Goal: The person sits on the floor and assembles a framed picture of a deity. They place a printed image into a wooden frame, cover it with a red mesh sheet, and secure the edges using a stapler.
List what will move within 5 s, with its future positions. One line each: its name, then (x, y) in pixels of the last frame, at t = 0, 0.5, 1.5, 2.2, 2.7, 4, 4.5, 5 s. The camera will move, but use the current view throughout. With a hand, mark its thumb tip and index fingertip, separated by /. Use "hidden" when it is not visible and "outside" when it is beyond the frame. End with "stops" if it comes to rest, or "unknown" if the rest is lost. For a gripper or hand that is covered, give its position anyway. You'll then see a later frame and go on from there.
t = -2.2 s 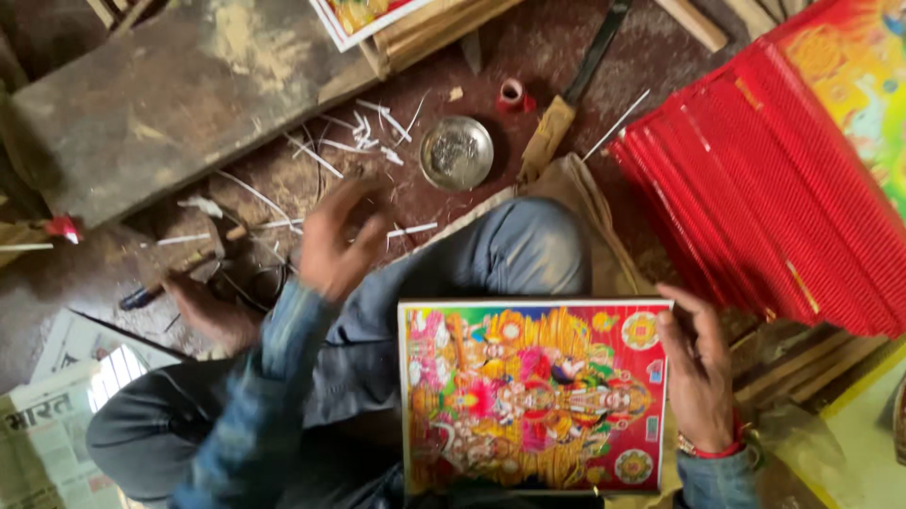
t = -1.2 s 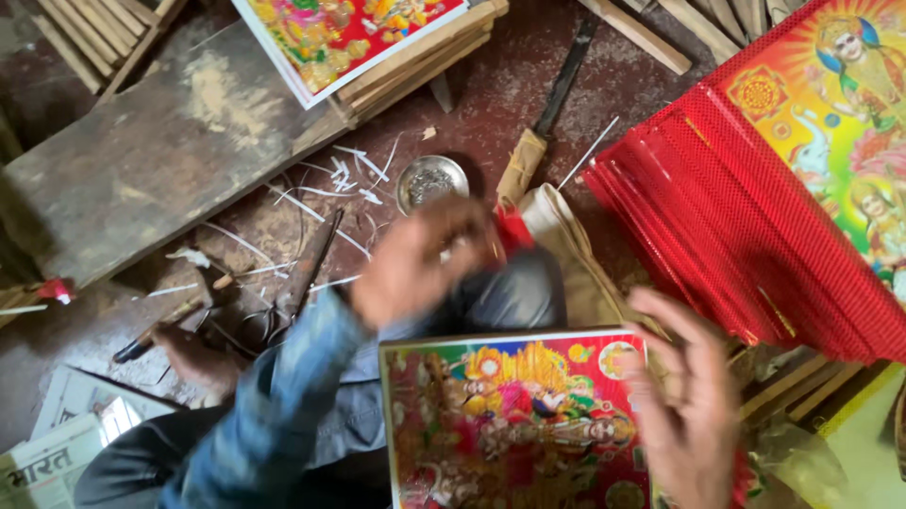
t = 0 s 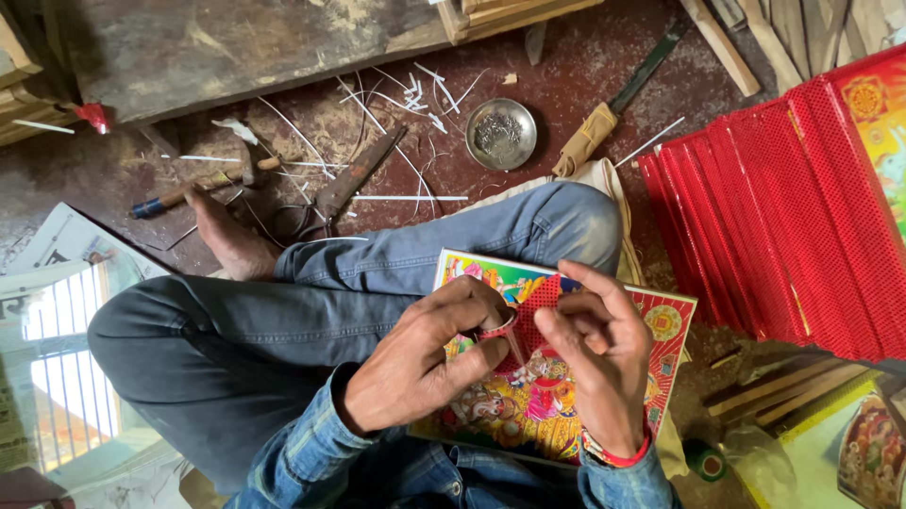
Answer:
framed deity picture: (555, 365) (555, 365) (541, 373) (537, 367) (534, 365) (547, 373) (548, 371) (536, 373)
red patterned tape roll: (501, 339) (518, 356) (420, 244) (442, 243) (438, 243) (436, 248) (435, 244) (445, 245)
left hand: (498, 355)/(488, 341) (525, 388)/(517, 354) (430, 263)/(408, 251) (444, 262)/(418, 239) (442, 263)/(418, 242) (458, 265)/(420, 254) (454, 263)/(420, 252) (445, 266)/(431, 252)
right hand: (548, 314)/(561, 271) (565, 343)/(567, 332) (717, 310)/(736, 320) (696, 303)/(753, 295) (695, 305)/(748, 299) (690, 317)/(751, 310) (694, 312)/(751, 307) (693, 314)/(751, 289)

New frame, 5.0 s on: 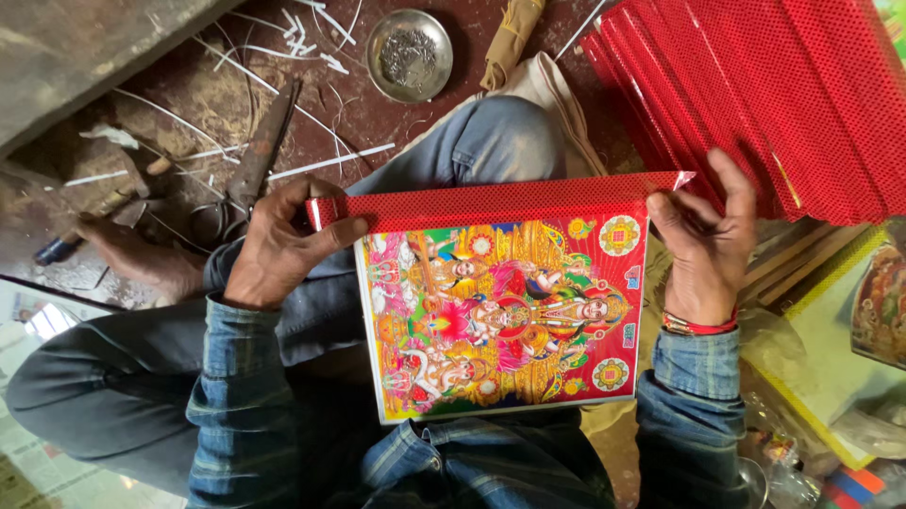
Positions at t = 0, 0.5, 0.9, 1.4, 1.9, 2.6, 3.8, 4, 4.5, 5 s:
red patterned tape roll: (323, 212) (322, 215) (321, 216) (319, 215) (323, 215) (322, 218) (320, 216) (320, 214) (325, 227) (325, 233)
left hand: (361, 228)/(344, 216) (351, 232)/(337, 219) (340, 243)/(331, 219) (344, 237)/(327, 224) (350, 231)/(327, 221) (346, 236)/(324, 227) (346, 234)/(325, 227) (346, 234)/(325, 227) (352, 241)/(329, 236) (352, 246)/(323, 243)
right hand: (655, 202)/(717, 155) (657, 203)/(703, 157) (661, 198)/(685, 158) (665, 195)/(681, 156) (662, 196)/(643, 177) (657, 202)/(644, 180) (667, 170)/(671, 153) (632, 194)/(664, 154) (637, 177)/(672, 130) (635, 163)/(670, 117)

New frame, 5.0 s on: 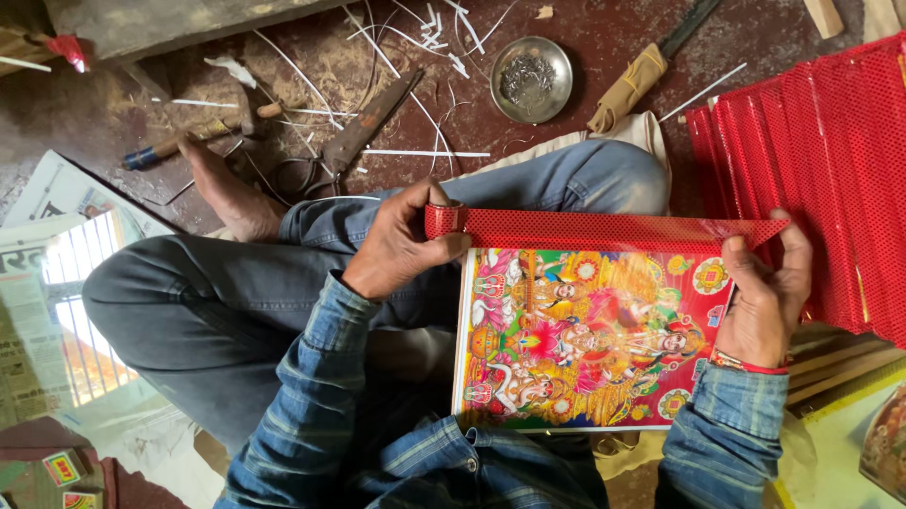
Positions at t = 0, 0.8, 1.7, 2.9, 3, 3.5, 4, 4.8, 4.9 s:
red patterned tape roll: (444, 221) (447, 223) (459, 224) (438, 225) (440, 227) (436, 228) (396, 228) stops
left hand: (464, 240)/(439, 228) (463, 242)/(446, 226) (475, 242)/(461, 224) (459, 242)/(442, 228) (462, 247)/(443, 229) (451, 250)/(447, 227) (425, 244)/(393, 209) (310, 187)/(289, 167) (311, 196)/(290, 170)
right hand: (733, 245)/(776, 213) (733, 246)/(772, 214) (513, 179)/(557, 132) (729, 155)/(737, 138) (553, 226)/(550, 167) (471, 256)/(434, 202) (453, 261)/(417, 198) (399, 243)/(369, 184) (393, 245)/(362, 185)

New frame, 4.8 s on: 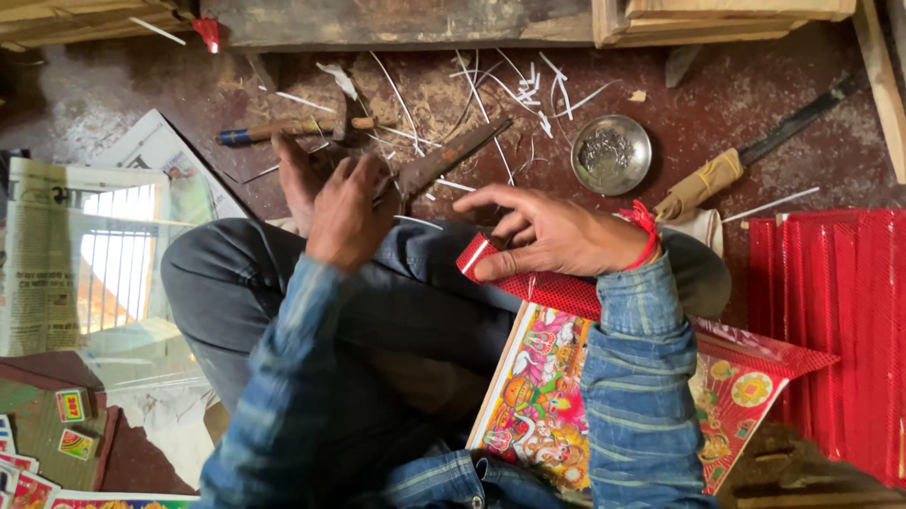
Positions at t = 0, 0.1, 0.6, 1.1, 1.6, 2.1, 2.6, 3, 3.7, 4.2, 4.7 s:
red patterned tape roll: (478, 257) (478, 258) (480, 259) (482, 260) (483, 257) (484, 260) (488, 258) (486, 239) (521, 47) outside outside
large iron scissors: (425, 171) (425, 171) (428, 162) (389, 99) (298, 409) (428, 334) (424, 330) (431, 326) (377, 300) (395, 305) (368, 279)
left hand: (396, 193)/(382, 169) (386, 199)/(374, 169) (383, 189)/(386, 148) (383, 148)/(365, 110) (259, 450)/(280, 408) (388, 375)/(401, 346) (391, 363)/(397, 343) (394, 365)/(403, 335) (356, 369)/(343, 327) (371, 373)/(355, 333) (392, 344)/(380, 299)
right hand: (485, 275)/(461, 209) (481, 276)/(456, 209) (486, 282)/(451, 206) (491, 286)/(452, 207) (490, 280)/(447, 200) (492, 283)/(449, 201) (492, 281)/(451, 197) (495, 257)/(457, 175) (487, 71)/(523, 17) outside (522, 57)/outside

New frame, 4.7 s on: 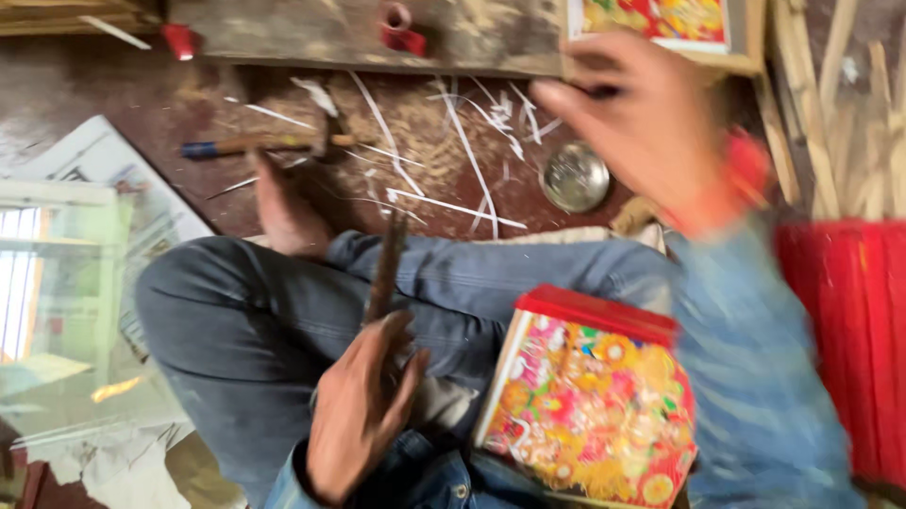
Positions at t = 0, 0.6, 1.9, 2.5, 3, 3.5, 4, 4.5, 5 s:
framed deity picture: (592, 407) (562, 390) (557, 395) (561, 393) (611, 390) (614, 388) (636, 321) (633, 319) (621, 319)
large iron scissors: (379, 300) (418, 316) stops
left hand: (423, 359)/(406, 317) (521, 314)/(509, 311) (549, 310)/(537, 307) (552, 303)/(542, 305) (562, 291)/(556, 293) (560, 365)/(548, 322) (577, 292)/(566, 255) stops
right hand: (548, 100)/(572, 55) (741, 390)/(762, 367) (734, 381)/(749, 362) (732, 380)/(748, 363) (747, 382)/(767, 364) (752, 384)/(773, 363) (765, 334)/(786, 320) (767, 334)/(789, 322) (780, 342)/(795, 325)

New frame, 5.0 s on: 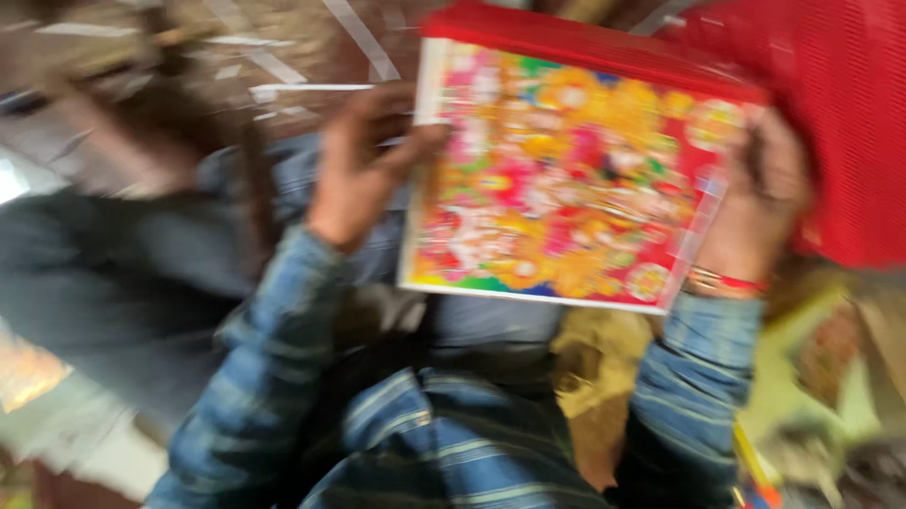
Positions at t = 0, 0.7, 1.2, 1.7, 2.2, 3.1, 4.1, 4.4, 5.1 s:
framed deity picture: (569, 170) (551, 172) (556, 172) (577, 178) (567, 176) (563, 229) (571, 231) (548, 237) (552, 228)
left hand: (439, 134)/(425, 93) (434, 127)/(420, 89) (434, 133)/(423, 93) (437, 139)/(423, 100) (433, 129)/(420, 94) (426, 97)/(417, 107) (421, 98)/(437, 107) (370, 87)/(409, 105) (435, 116)/(431, 107)
right hand: (742, 129)/(760, 99) (612, 307)/(683, 255) (616, 306)/(676, 257) (662, 253)/(713, 211) (677, 128)/(696, 118) (669, 182)/(670, 169) (674, 187)/(674, 173) (660, 194)/(657, 176) (651, 181)/(646, 178)

